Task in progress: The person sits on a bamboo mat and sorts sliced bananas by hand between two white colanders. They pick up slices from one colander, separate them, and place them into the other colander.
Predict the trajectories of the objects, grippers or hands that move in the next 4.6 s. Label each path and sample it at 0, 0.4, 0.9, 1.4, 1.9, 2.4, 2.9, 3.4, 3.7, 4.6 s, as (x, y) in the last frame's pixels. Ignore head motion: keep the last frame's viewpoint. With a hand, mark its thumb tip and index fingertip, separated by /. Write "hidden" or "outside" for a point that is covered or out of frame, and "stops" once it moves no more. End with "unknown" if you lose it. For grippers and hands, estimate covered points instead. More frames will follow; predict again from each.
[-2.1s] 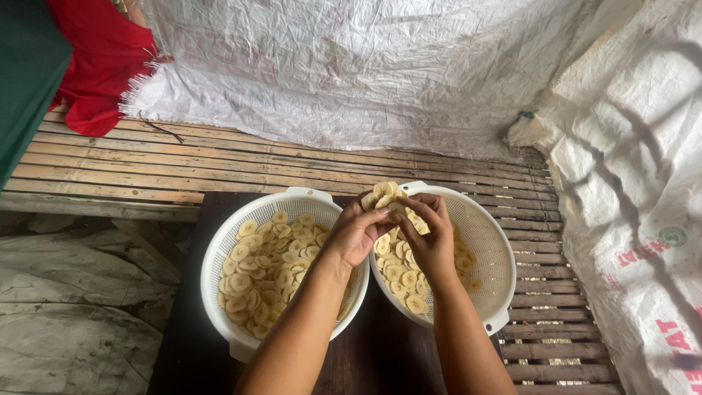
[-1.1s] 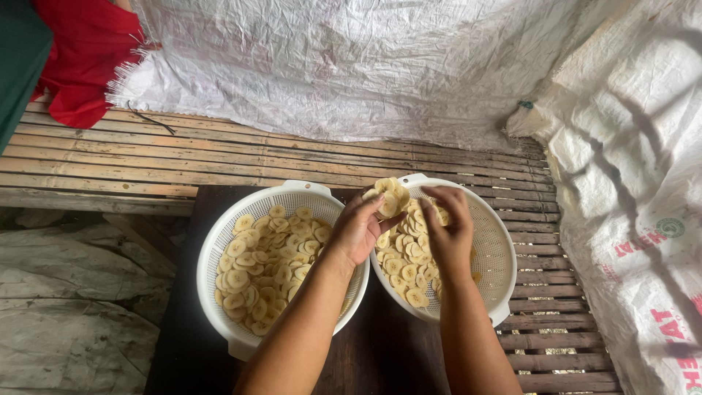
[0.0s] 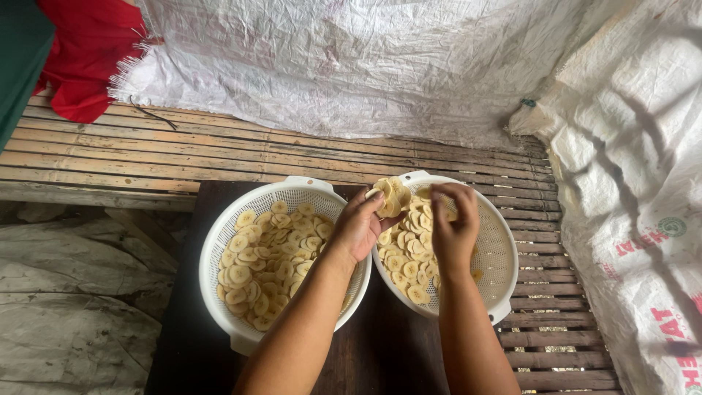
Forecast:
left hand: (381, 193)/(391, 185) (381, 186)/(395, 195) (377, 187)/(401, 192) (381, 189)/(399, 193) (398, 204)/(407, 192) (375, 192)/(387, 181) (372, 193)/(379, 179) (374, 195)/(381, 178) (378, 198)/(382, 178) (372, 190)/(381, 181)
right hand: (430, 193)/(429, 189) (387, 214)/(389, 193) (402, 206)/(405, 201) (397, 211)/(402, 198) (414, 197)/(418, 186) (390, 210)/(393, 193) (411, 199)/(416, 191) (421, 199)/(425, 190) (387, 214)/(391, 192) (400, 205)/(406, 199)

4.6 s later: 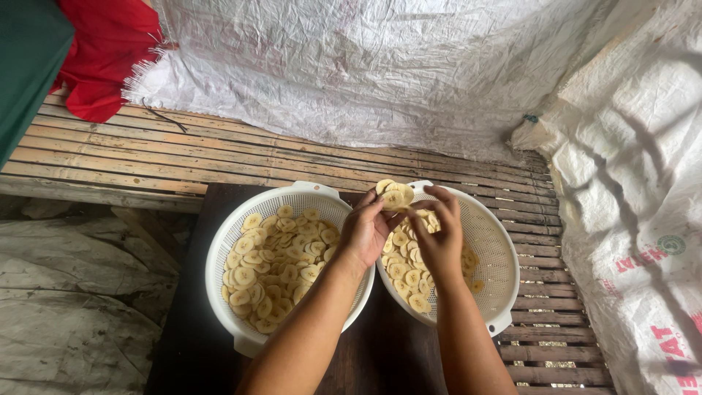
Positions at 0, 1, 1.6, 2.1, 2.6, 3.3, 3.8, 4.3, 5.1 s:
handful of banana slices: (394, 195) (400, 200) (398, 200) (400, 199) (402, 205) (412, 211) (406, 204) stops
left hand: (381, 197)/(390, 189) (387, 210)/(399, 194) (388, 204)/(397, 195) (387, 206)/(398, 191) (394, 208)/(402, 197) (402, 213)/(413, 202) (388, 204)/(401, 191) (395, 208)/(403, 196) (395, 208)/(400, 190)
right hand: (409, 212)/(415, 207) (405, 216)/(408, 203) (420, 211)/(426, 207) (420, 210)/(422, 207) (421, 209)/(424, 203) (443, 203)/(443, 197) (429, 208)/(433, 198) (410, 217)/(417, 197) (406, 215)/(407, 201)

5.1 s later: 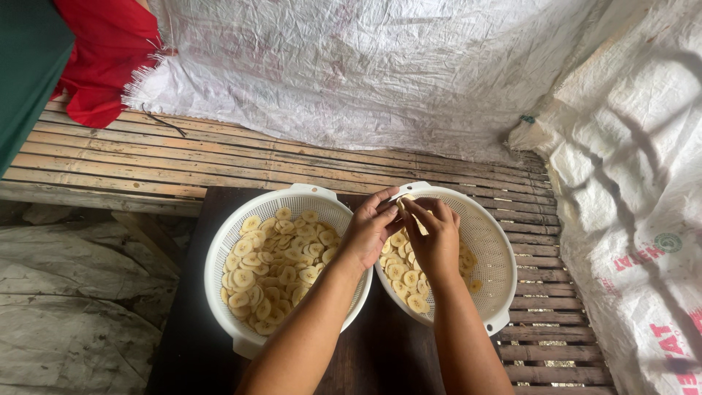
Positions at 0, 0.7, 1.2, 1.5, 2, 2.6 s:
left hand: (393, 208)/(398, 190) (395, 210)/(397, 192) (392, 207)/(391, 188) (408, 214)/(399, 189) (311, 247)/(288, 239) (308, 288)/(309, 254)
right hand: (404, 215)/(405, 201) (427, 204)/(422, 202) (418, 210)/(423, 192) (417, 209)/(418, 193) (440, 198)/(437, 193) (434, 200)/(431, 194)

